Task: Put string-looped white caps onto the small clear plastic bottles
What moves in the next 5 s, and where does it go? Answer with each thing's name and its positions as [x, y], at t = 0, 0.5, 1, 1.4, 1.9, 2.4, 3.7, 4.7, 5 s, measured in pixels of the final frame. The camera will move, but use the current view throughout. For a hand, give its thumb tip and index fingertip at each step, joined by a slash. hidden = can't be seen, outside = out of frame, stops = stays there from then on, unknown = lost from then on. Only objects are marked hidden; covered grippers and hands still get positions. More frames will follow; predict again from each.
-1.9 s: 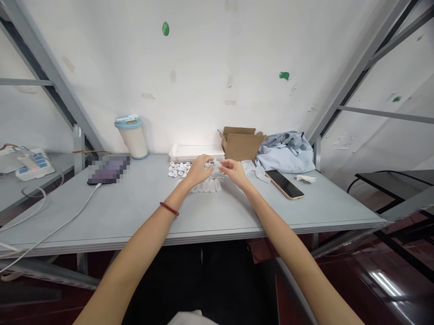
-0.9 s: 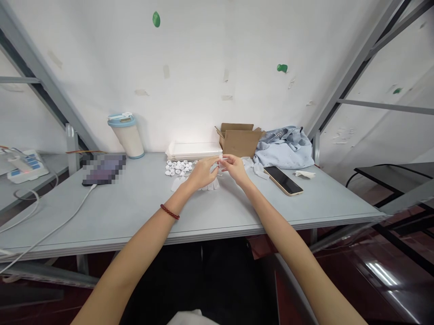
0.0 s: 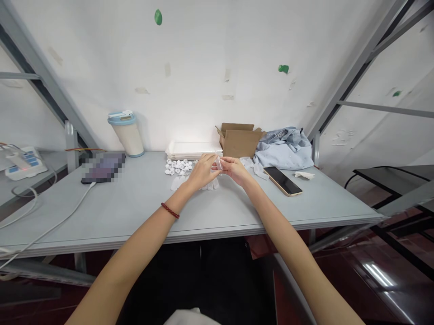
right hand: [218, 159]/[215, 160] [217, 160]/[214, 164] [216, 162]/[214, 165] [216, 163]/[214, 167] [214, 164]/[213, 168] [216, 162]/[215, 166] stops

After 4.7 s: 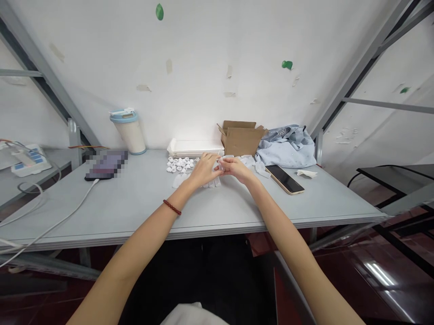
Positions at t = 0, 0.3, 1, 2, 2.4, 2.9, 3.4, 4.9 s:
small clear plastic bottle: [220, 166] [221, 167] [222, 176] [222, 178] stops
left hand: [220, 170]/[223, 160] [220, 170]/[223, 161] [224, 180]/[225, 174] [225, 183]/[225, 174] [195, 161]/[200, 159] [199, 166]/[206, 165] [200, 164]/[205, 162] [208, 164]/[214, 154]
right hand: [219, 161]/[216, 165] [220, 161]/[218, 166] [222, 173]/[223, 177] [225, 176]/[226, 179] [234, 161]/[229, 162] [233, 164]/[229, 163] [229, 168]/[226, 164] [226, 156]/[229, 155]

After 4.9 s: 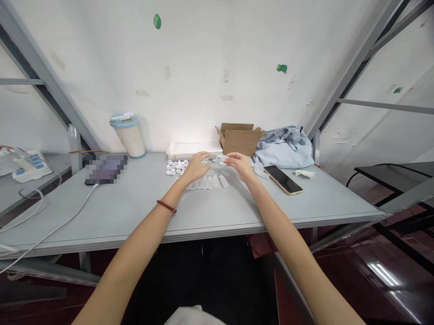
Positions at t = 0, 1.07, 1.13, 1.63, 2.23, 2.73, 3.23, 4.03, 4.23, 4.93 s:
left hand: [207, 166]/[212, 156] [209, 165]/[213, 154] [208, 165]/[212, 154] [208, 166]/[212, 156] [208, 168]/[207, 175] [213, 166]/[209, 173] [203, 144]/[214, 157] [203, 145]/[215, 159] [204, 147]/[214, 159] [212, 157]/[212, 164]

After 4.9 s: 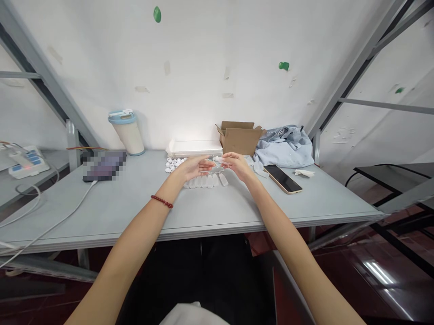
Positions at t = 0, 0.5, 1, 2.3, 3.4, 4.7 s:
small clear plastic bottle: [219, 161] [217, 164] [217, 162] [227, 159] [227, 166] [227, 171]
small white cap with string: [213, 160] [212, 161] [213, 160] [224, 150] hidden hidden
left hand: [211, 155]/[212, 162] [216, 160]/[212, 168] [217, 158]/[214, 166] [227, 184]/[224, 176] [226, 175]/[223, 166] [228, 178]/[228, 168]
right hand: [221, 159]/[224, 159] [218, 164]/[217, 161] [216, 162]/[216, 159] [226, 153]/[227, 156] [224, 164]/[224, 169] [223, 165]/[226, 169]

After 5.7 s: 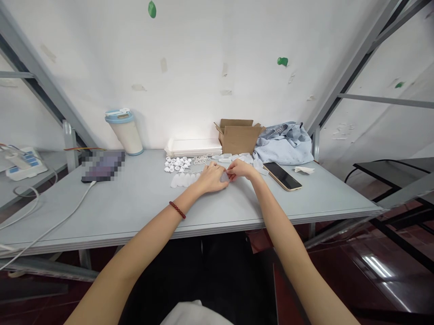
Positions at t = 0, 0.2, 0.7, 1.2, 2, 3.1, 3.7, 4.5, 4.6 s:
small clear plastic bottle: hidden hidden hidden [226, 159] [225, 162] [217, 157] [216, 160] [223, 164] [223, 164]
small white cap with string: hidden hidden hidden hidden [207, 156] [211, 150] [212, 156] [223, 152] [223, 152]
right hand: [225, 176]/[227, 176] [226, 176]/[227, 177] [226, 175]/[229, 175] [230, 160]/[226, 158] [225, 162]/[222, 165] [216, 158]/[221, 156] [212, 162]/[218, 156] [219, 157]/[221, 157] [219, 158]/[222, 158]

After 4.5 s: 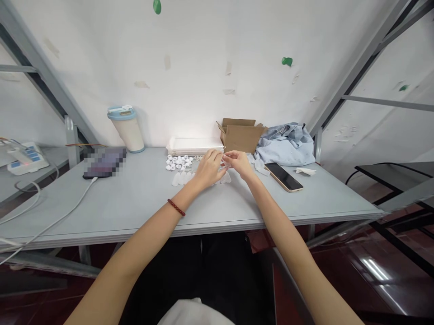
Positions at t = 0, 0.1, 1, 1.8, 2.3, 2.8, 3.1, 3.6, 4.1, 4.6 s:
small clear plastic bottle: [224, 163] [225, 163] [232, 175] [232, 175] [232, 177] [232, 177] [232, 177] [232, 177] [232, 177] hidden
small clear plastic bottle: hidden hidden hidden hidden [244, 165] [244, 165] [245, 164] [219, 161] stops
small white cap with string: hidden hidden hidden hidden hidden [211, 158] [210, 156] [213, 155] [216, 156] [219, 155]
left hand: [226, 166]/[226, 158] [227, 167]/[227, 159] [234, 180]/[232, 172] [233, 177]/[230, 170] [211, 166]/[214, 169] [210, 162]/[213, 164] [208, 158]/[214, 157] [213, 158]/[215, 154] [216, 158]/[219, 157] [214, 156]/[221, 154]
right hand: [220, 156]/[223, 157] [220, 157]/[224, 158] [231, 173]/[232, 173] [231, 173]/[234, 174] [245, 161]/[243, 162] [249, 167]/[243, 163] [245, 166]/[243, 163] [217, 165]/[219, 167] [218, 163]/[217, 163] [218, 160]/[215, 154]

